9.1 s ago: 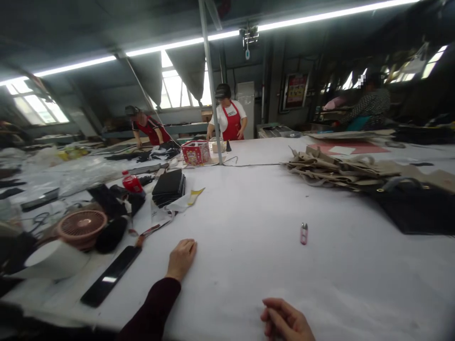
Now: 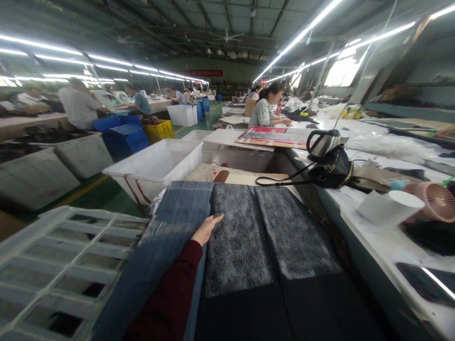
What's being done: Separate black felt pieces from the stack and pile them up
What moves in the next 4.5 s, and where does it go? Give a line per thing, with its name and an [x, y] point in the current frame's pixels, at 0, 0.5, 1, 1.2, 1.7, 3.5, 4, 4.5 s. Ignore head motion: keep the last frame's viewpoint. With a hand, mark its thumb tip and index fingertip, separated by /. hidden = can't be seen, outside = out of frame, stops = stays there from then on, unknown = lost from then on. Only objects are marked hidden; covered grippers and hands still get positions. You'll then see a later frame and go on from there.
long black felt bunch with grey facing: [238, 270] [237, 265] [236, 266] [235, 264] [239, 268] hidden hidden outside
left hand: [223, 215]/[225, 217] [224, 223]/[227, 218] [221, 224]/[226, 223] [217, 221]/[222, 220] [215, 218]/[221, 222] unknown

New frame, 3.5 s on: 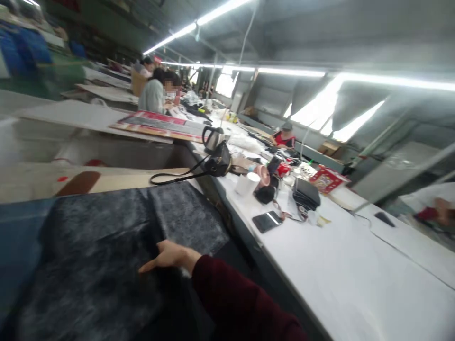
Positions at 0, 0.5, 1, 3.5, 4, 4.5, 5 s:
short black felt bunch with grey facing: [96, 213] hidden hidden [106, 221] [106, 216] [97, 195] [100, 209]

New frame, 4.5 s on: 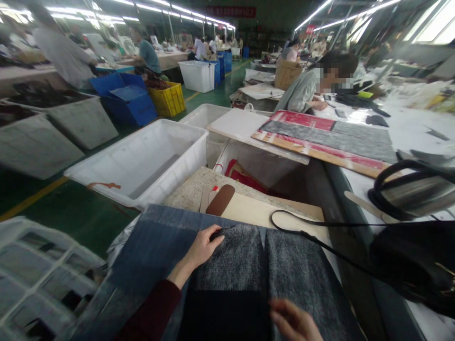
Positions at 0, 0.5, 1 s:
left hand: [223, 235]/[224, 234] [218, 233]/[221, 231] [211, 244]/[209, 240]
right hand: [275, 305]/[272, 296] [254, 229]/[257, 226] [256, 246]/[265, 248]

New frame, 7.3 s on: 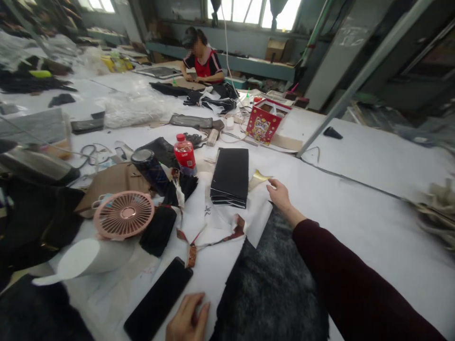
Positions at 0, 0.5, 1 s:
white paper sheet: [259, 216] [265, 227] [253, 205]
right hand: [267, 186]/[268, 183] [357, 291]/[353, 273] [270, 196]/[264, 194]

